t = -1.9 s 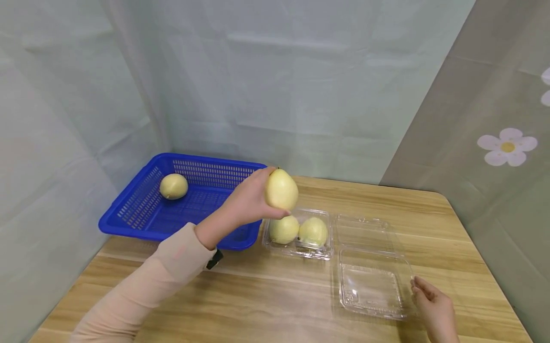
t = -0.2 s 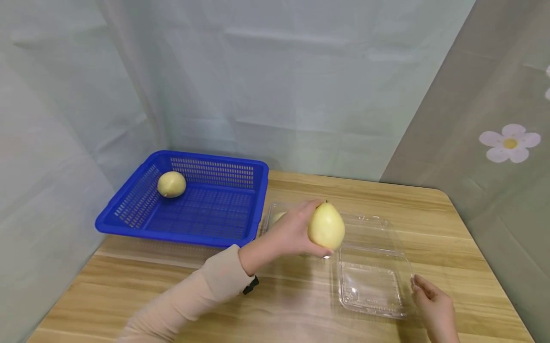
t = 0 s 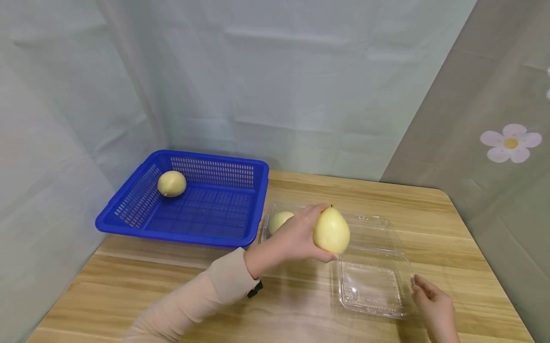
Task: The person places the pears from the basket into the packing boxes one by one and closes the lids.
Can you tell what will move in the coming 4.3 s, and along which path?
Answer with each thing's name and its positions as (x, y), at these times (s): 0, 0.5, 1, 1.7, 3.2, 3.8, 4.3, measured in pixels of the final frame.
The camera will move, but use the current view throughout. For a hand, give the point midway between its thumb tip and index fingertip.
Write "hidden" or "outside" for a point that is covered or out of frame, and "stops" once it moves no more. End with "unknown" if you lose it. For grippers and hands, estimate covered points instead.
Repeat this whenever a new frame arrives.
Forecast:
yellow pear: (331, 232) (345, 246) (354, 254) (360, 268) (360, 278) stops
left hand: (324, 231) (337, 245) (346, 255) (353, 269) (353, 281) stops

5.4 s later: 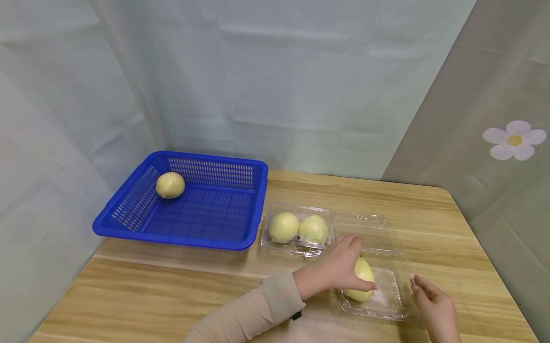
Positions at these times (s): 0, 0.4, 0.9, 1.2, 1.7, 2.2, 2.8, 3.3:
left hand: (361, 265) (359, 256) (348, 239) (338, 227) (319, 216) (300, 203) (277, 182) unknown

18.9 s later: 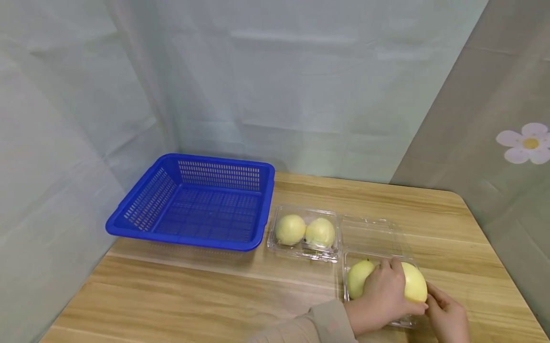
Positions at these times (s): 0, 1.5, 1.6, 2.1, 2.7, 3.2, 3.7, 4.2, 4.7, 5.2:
left hand: (404, 288) (400, 294) (400, 292) (400, 276) (378, 256) (359, 262) (356, 264) (357, 260) (354, 251) (353, 248)
right hand: (418, 290) (417, 290) (417, 289) (417, 289) (417, 289) (420, 291) (421, 283) (418, 268) (416, 261) (416, 257)

